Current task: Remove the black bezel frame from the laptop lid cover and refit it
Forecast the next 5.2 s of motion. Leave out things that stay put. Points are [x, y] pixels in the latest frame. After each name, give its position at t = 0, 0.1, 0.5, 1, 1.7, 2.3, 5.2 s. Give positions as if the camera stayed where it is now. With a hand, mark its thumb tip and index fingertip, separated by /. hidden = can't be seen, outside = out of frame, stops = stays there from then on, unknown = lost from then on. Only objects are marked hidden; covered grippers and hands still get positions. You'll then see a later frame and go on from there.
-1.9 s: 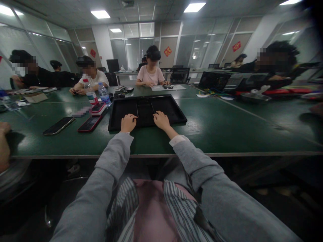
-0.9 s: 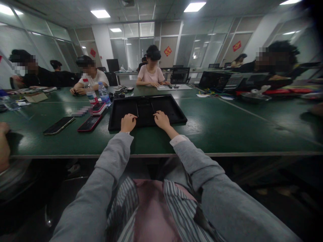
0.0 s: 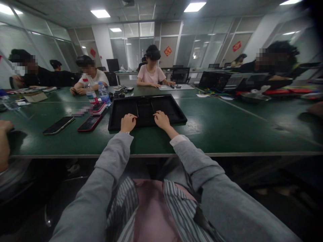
black bezel frame: [147, 110] [147, 110] [147, 110] [147, 110] [147, 110] [147, 110] [225, 110]
black laptop lid cover: [147, 112] [147, 112] [147, 112] [147, 112] [147, 112] [147, 112] [223, 112]
left hand: [134, 119]/[138, 118] [134, 119]/[137, 119] [134, 119]/[137, 119] [134, 119]/[137, 119] [134, 119]/[137, 118] [125, 117]/[128, 115] [112, 121]/[113, 120]
right hand: [156, 116]/[153, 116] [156, 116]/[153, 116] [156, 116]/[153, 116] [156, 116]/[153, 116] [156, 116]/[153, 116] [164, 115]/[160, 112] [234, 121]/[251, 124]

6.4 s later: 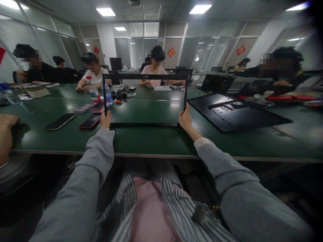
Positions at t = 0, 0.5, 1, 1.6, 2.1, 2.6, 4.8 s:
black bezel frame: [146, 100] [146, 97] [148, 97] [146, 98] [147, 113] [146, 116] [147, 87]
black laptop lid cover: [231, 111] [231, 111] [231, 111] [231, 111] [231, 111] [231, 111] [161, 110]
left hand: [109, 111]/[110, 113] [107, 109]/[105, 109] [110, 112]/[109, 111] [110, 115]/[106, 109] [114, 120]/[113, 119] [115, 120]/[114, 120] [122, 112]/[119, 113]
right hand: [179, 112]/[185, 104] [183, 110]/[185, 106] [185, 110]/[186, 109] [181, 114]/[180, 113] [182, 117]/[181, 114] [182, 119]/[181, 116] [183, 118]/[184, 111]

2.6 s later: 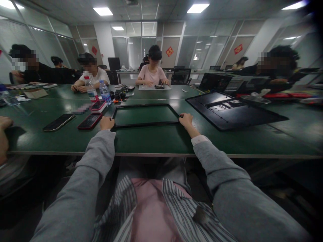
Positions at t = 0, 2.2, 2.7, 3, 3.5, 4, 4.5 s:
black bezel frame: [145, 116] [146, 87] [147, 104] [146, 106] stops
black laptop lid cover: [228, 110] [160, 110] [146, 111] stops
left hand: [114, 120]/[113, 120] [121, 112]/[118, 113] [126, 120]/[121, 118] [124, 120]/[120, 118] [124, 117]/[121, 123] [114, 118]/[112, 118] [113, 117]/[112, 118]
right hand: [180, 118]/[180, 115] [182, 118]/[183, 110] [183, 101]/[183, 104] [179, 111]/[181, 108] [181, 115]/[181, 112] [180, 115]/[180, 112] [182, 113]/[182, 110]

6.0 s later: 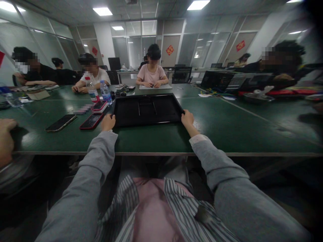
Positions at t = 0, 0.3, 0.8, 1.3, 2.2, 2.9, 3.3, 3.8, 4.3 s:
left hand: [114, 116]/[112, 115] [118, 114]/[115, 109] [135, 116]/[132, 111] [136, 116]/[132, 111] [121, 111]/[125, 109] [115, 117]/[113, 116] stops
right hand: [183, 114]/[183, 111] [177, 107]/[180, 104] [152, 114]/[151, 112] [152, 114]/[151, 112] [157, 114]/[156, 110] [183, 115]/[183, 111] stops

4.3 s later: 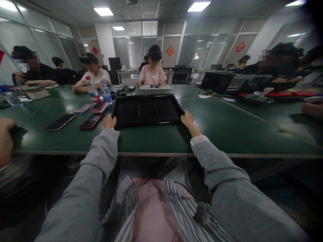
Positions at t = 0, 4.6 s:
black bezel frame: [148, 110] [145, 99]
black laptop lid cover: [148, 111] [233, 110]

